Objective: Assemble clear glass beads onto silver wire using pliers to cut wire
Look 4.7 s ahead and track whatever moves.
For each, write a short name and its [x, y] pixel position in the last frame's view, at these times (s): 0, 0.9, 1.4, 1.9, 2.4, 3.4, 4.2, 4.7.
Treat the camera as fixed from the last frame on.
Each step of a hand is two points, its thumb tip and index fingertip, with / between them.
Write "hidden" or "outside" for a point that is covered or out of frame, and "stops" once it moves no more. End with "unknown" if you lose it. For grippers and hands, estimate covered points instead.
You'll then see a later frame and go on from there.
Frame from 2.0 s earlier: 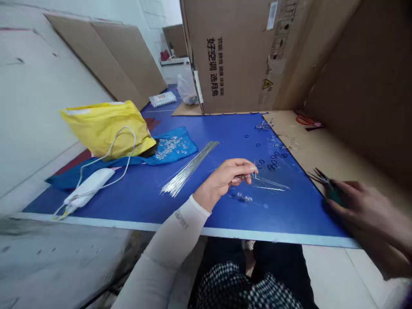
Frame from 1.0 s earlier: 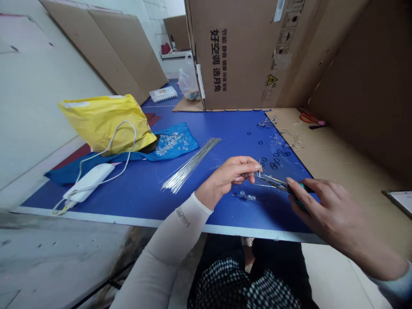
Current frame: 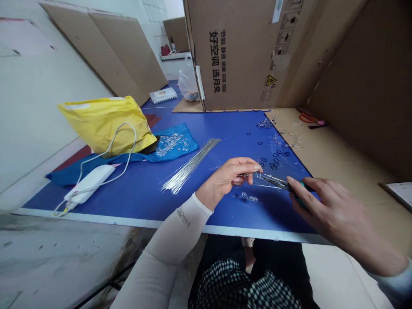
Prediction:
right hand: [293, 196]/[289, 181] [308, 192]/[284, 181] [304, 191]/[287, 179] [302, 190]/[287, 179] [301, 193]/[284, 178] [293, 194]/[275, 180] [292, 195]/[275, 177] [290, 203]/[279, 181]

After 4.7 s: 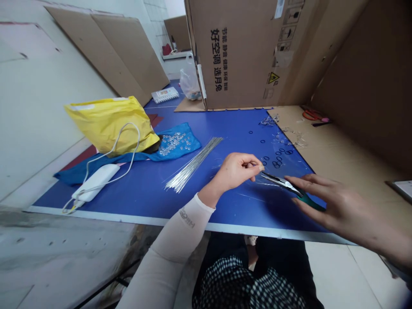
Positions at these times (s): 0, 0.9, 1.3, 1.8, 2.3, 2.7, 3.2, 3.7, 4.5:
green-handled pliers: [297, 191] [309, 178] [316, 177] [331, 175] stops
left hand: [264, 169]/[263, 171] [262, 166]/[261, 169] [265, 167]/[263, 170] [265, 168]/[262, 171] [265, 162]/[264, 168] [260, 157]/[259, 165] [263, 160]/[259, 167] [262, 161]/[260, 167] [263, 165]/[260, 172]
right hand: [294, 201]/[282, 179] [307, 187]/[302, 171] [307, 179]/[308, 170] [262, 159]/[261, 158] [270, 159]/[272, 158] [272, 164]/[273, 164] [273, 170]/[265, 167] [275, 172]/[263, 174] [274, 169]/[263, 171]

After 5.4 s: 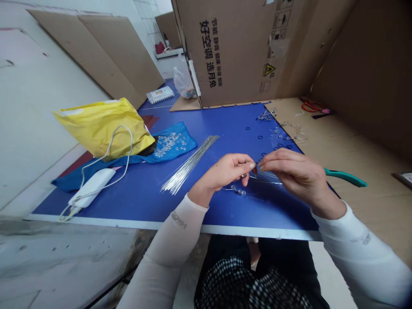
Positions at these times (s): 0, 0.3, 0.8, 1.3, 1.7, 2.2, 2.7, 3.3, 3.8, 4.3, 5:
silver wire with clear beads: [255, 170] [255, 170] [257, 167] [257, 170] [259, 172] [258, 174] [260, 179] [260, 174] [259, 169] stops
left hand: [257, 165]/[255, 172] [258, 164]/[256, 172] [258, 167]/[255, 174] [260, 170]/[257, 174] [263, 174]/[257, 175] [263, 174]/[255, 174] [263, 180]/[258, 181] [262, 176]/[257, 176] [264, 172]/[256, 174] [262, 175]/[258, 174] [260, 173]/[257, 172]
right hand: [273, 169]/[260, 174] [274, 167]/[263, 173] [269, 162]/[262, 167] [268, 163]/[263, 166] [267, 162]/[262, 169] [262, 167]/[263, 171] [263, 173]/[265, 180] [261, 166]/[260, 162] [259, 164]/[262, 168] [261, 166]/[265, 171] [266, 165]/[271, 171]

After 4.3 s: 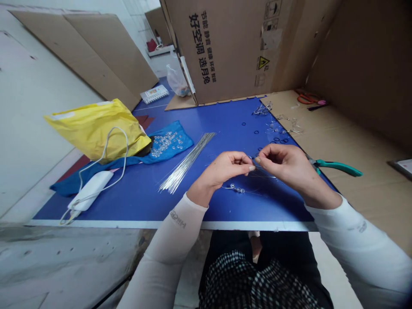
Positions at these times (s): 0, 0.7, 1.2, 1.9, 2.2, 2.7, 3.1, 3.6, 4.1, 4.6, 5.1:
green-handled pliers: [319, 166] [319, 166] [319, 166] [319, 166] [311, 168] [298, 176] [260, 184] [250, 182] [247, 184] [260, 185] hidden
silver wire with clear beads: [254, 165] [255, 165] [255, 165] [244, 153] [245, 153] [247, 156] [248, 158] [248, 160] [248, 161] [248, 160] [256, 171]
left hand: [257, 170]/[253, 169] [256, 168]/[252, 167] [252, 168]/[252, 171] [248, 154]/[243, 157] [248, 155]/[246, 158] [250, 154]/[247, 159] [251, 157]/[248, 161] [250, 157]/[245, 163] [250, 159]/[244, 164] [248, 157]/[245, 163] [260, 170]/[255, 173]
right hand: [256, 160]/[260, 165] [260, 160]/[266, 165] [257, 161]/[264, 165] [294, 168]/[295, 158] [308, 175]/[307, 160] [311, 178]/[299, 165] [293, 189]/[281, 171] [287, 185]/[275, 170] [287, 186]/[274, 173] [289, 189]/[279, 175] [262, 158]/[258, 153]

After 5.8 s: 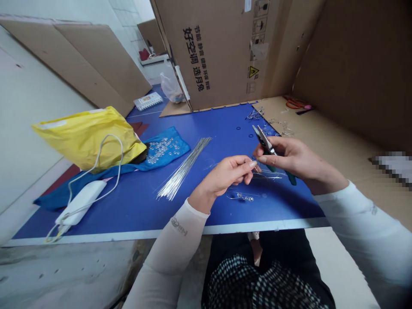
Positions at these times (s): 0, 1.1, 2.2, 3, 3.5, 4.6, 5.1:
green-handled pliers: [273, 152] [269, 155] [282, 181] [264, 180] stops
silver wire with clear beads: [255, 165] [257, 170] [249, 162] [245, 157] stops
left hand: [259, 162]/[258, 173] [262, 172]/[255, 175] [252, 160]/[252, 162] [250, 154]/[248, 157] stops
right hand: [256, 159]/[258, 157] [255, 165]/[256, 163] [272, 186]/[277, 189] [255, 182]/[257, 188] [255, 181]/[258, 188] [254, 181]/[259, 190] [255, 181]/[263, 191]

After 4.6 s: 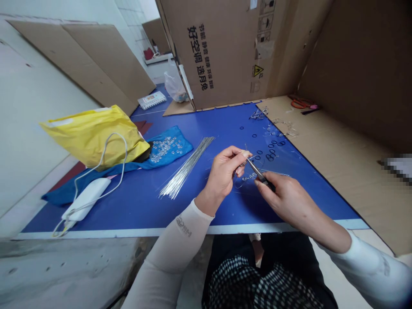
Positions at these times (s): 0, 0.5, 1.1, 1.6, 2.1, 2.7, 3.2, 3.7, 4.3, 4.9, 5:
green-handled pliers: [266, 181] [266, 181] [267, 181] [267, 181] [267, 181] [266, 181] [309, 155] [318, 156] [326, 159] stops
right hand: [257, 182]/[262, 191] [258, 182]/[266, 192] [257, 183]/[268, 194] [257, 182]/[267, 193] [258, 182]/[267, 193] [257, 181]/[267, 192] [299, 160]/[307, 168] [291, 154]/[287, 149] [255, 149]/[256, 152] [256, 154]/[256, 154] [255, 154]/[254, 156]

